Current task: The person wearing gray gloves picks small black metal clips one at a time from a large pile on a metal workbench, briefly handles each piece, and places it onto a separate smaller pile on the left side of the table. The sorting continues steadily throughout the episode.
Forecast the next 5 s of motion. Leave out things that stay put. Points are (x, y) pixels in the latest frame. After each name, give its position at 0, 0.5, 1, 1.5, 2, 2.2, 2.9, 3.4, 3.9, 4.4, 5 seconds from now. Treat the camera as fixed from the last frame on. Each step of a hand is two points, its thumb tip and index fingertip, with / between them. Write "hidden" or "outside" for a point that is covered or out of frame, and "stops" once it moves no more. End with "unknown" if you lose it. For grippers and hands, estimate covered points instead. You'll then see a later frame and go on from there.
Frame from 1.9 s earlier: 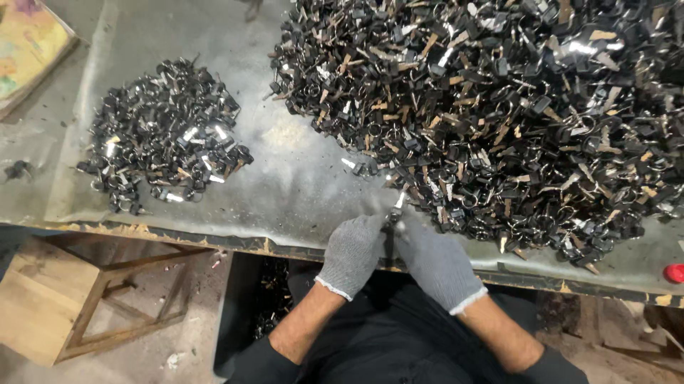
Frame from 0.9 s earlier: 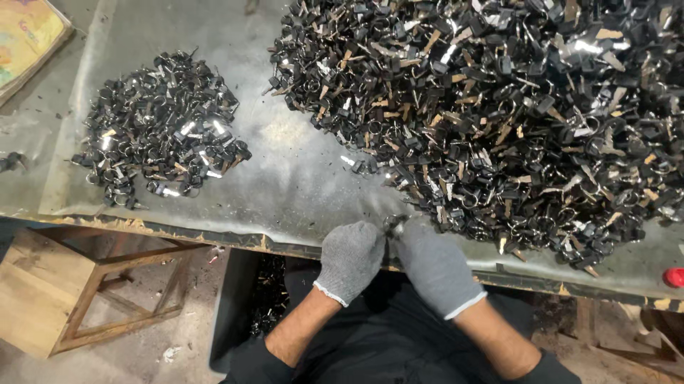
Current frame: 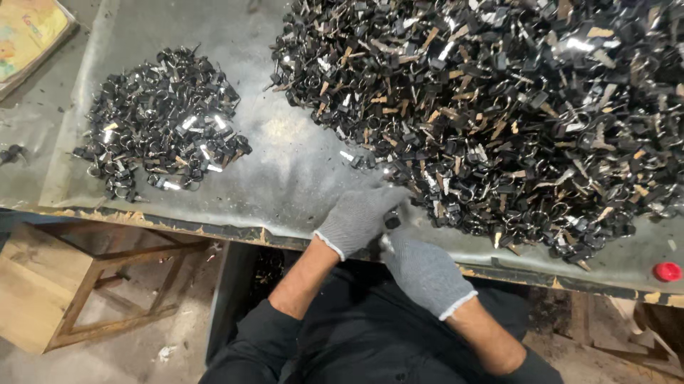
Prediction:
black-headed keys on a ring: (392, 220) (385, 211) (386, 211) (388, 209) (389, 208) (389, 205) (394, 208) (393, 212) (389, 207) (388, 223) (370, 208)
left hand: (390, 211)/(404, 192) (377, 222)/(374, 214) (374, 215)/(387, 204) (376, 220)/(381, 208) (377, 227)/(377, 224) (377, 226)/(379, 220) (380, 227)/(380, 222) (380, 229)/(383, 213) (375, 228)/(377, 212) (376, 237)/(370, 238) (361, 219)/(353, 219)
right hand: (385, 256)/(392, 239) (390, 232)/(401, 214) (404, 228)/(404, 207) (400, 231)/(408, 197) (401, 231)/(407, 206) (403, 233)/(412, 217) (403, 231)/(409, 209) (397, 235)/(411, 226) (399, 225)/(404, 219) (397, 241)/(404, 236) (399, 244)/(403, 200)

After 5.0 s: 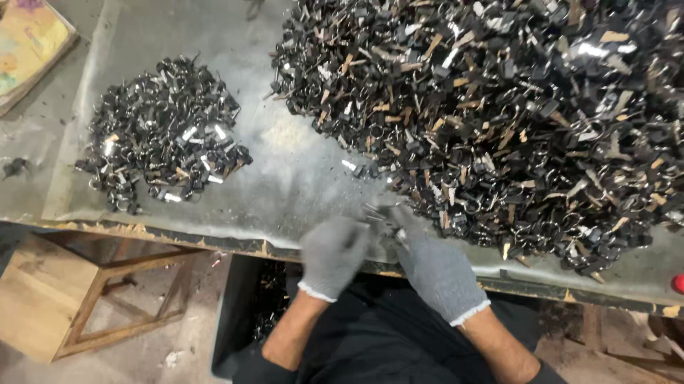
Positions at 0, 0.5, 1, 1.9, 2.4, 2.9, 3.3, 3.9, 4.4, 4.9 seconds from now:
black-headed keys on a ring: (361, 171) (377, 198) (392, 225) (396, 217) (399, 217) (394, 215) (394, 217) (395, 227) (399, 236) (394, 224)
left hand: (364, 228)/(356, 229) (396, 222)/(393, 203) (387, 234)/(384, 203) (380, 235)/(379, 231) (383, 234)/(382, 229) (374, 235)/(384, 215) (376, 241)/(375, 237) (379, 245)/(374, 245) (387, 255)/(385, 244) (391, 232)/(390, 221)
right hand: (404, 253)/(408, 207) (398, 258)/(396, 231) (404, 258)/(411, 229) (406, 247)/(409, 232) (403, 247)/(411, 230) (404, 235)/(406, 212) (405, 246)/(409, 226) (412, 241)/(416, 234) (411, 260)/(422, 239) (412, 259)/(423, 238)

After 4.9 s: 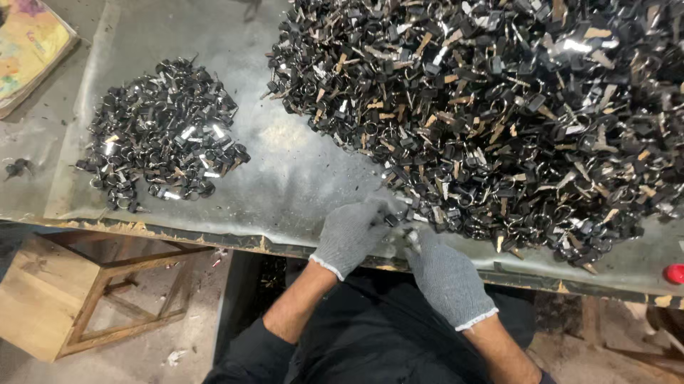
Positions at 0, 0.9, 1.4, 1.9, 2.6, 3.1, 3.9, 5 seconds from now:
black-headed keys on a ring: (390, 220) (394, 217) (390, 212) (386, 217) (384, 213) (388, 220) (390, 235) (251, 139)
left hand: (388, 227)/(386, 217) (378, 233)/(379, 230) (377, 234)/(376, 228) (378, 235)/(378, 231) (373, 231)/(376, 215) (377, 241)/(372, 242) (379, 240)/(374, 239) (415, 207)/(421, 190)
right hand: (409, 255)/(419, 234) (415, 240)/(420, 226) (398, 227)/(402, 213) (396, 235)/(400, 202) (400, 233)/(414, 221) (402, 241)/(408, 228) (403, 258)/(409, 225) (407, 254)/(417, 225)

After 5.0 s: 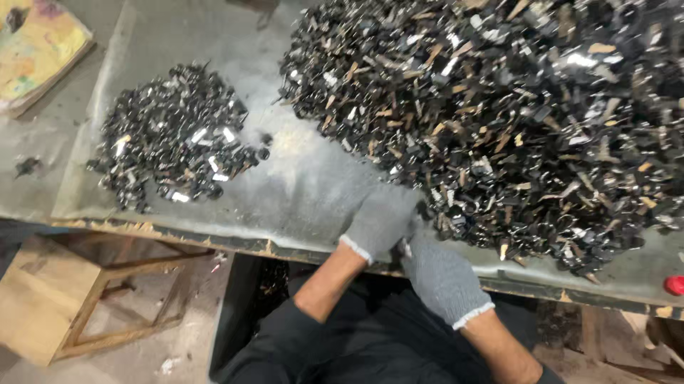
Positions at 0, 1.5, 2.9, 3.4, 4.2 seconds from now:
left hand: (419, 214)/(426, 197) (378, 237)/(387, 218) (393, 224)/(393, 204) (378, 235)/(381, 223) (381, 233)/(381, 228)
right hand: (411, 261)/(420, 232) (397, 252)/(403, 232) (393, 258)/(401, 248) (396, 243)/(407, 200) (417, 249)/(417, 231)

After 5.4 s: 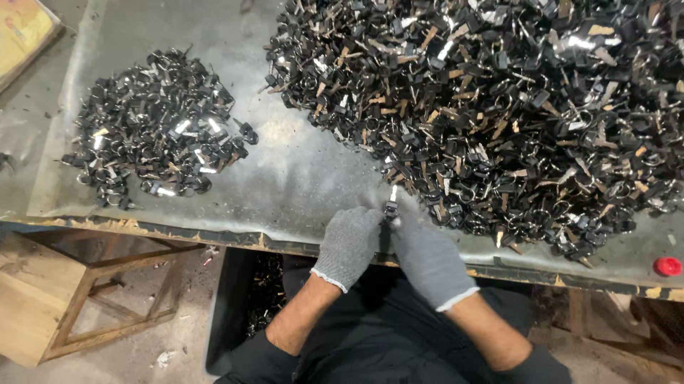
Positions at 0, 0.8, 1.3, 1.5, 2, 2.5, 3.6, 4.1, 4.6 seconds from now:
black-headed keys on a ring: (391, 208) (380, 207) (382, 206) (384, 204) (386, 203) (390, 209) (389, 219) (388, 218) (297, 168)
left hand: (376, 227)/(376, 222) (373, 225)/(375, 216) (374, 223)/(379, 216) (376, 220)/(378, 217) (380, 224)/(381, 218) (379, 224)/(380, 216) (380, 232)/(373, 230) (376, 232)/(371, 237) (330, 197)/(324, 190)
right hand: (397, 231)/(406, 189) (387, 233)/(389, 188) (393, 235)/(392, 185) (400, 233)/(405, 213) (404, 225)/(403, 186) (397, 224)/(403, 203) (402, 241)/(405, 201) (398, 228)/(406, 217) (395, 235)/(403, 192)

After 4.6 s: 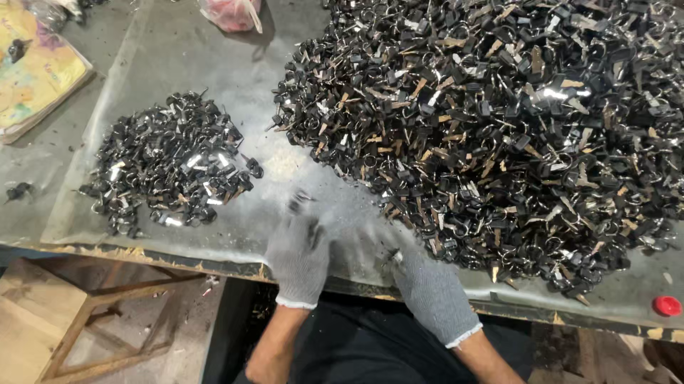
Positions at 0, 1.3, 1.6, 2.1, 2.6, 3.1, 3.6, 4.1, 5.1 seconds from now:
black-headed keys on a ring: (299, 201) (261, 173) stops
left hand: (330, 230)/(324, 222) (366, 253)/(371, 238) (358, 248)/(367, 238) (360, 248)/(362, 243) (362, 253)/(365, 245) (360, 255)/(362, 247) (363, 255)/(366, 245) (361, 258)/(373, 240) (361, 256)/(363, 236)
right hand: (394, 269)/(401, 225) (382, 261)/(390, 238) (386, 263)/(389, 252) (382, 263)/(385, 238) (395, 270)/(406, 241) (382, 267)/(387, 250) (375, 263)/(388, 245) (387, 264)/(393, 251) (382, 261)/(390, 245)

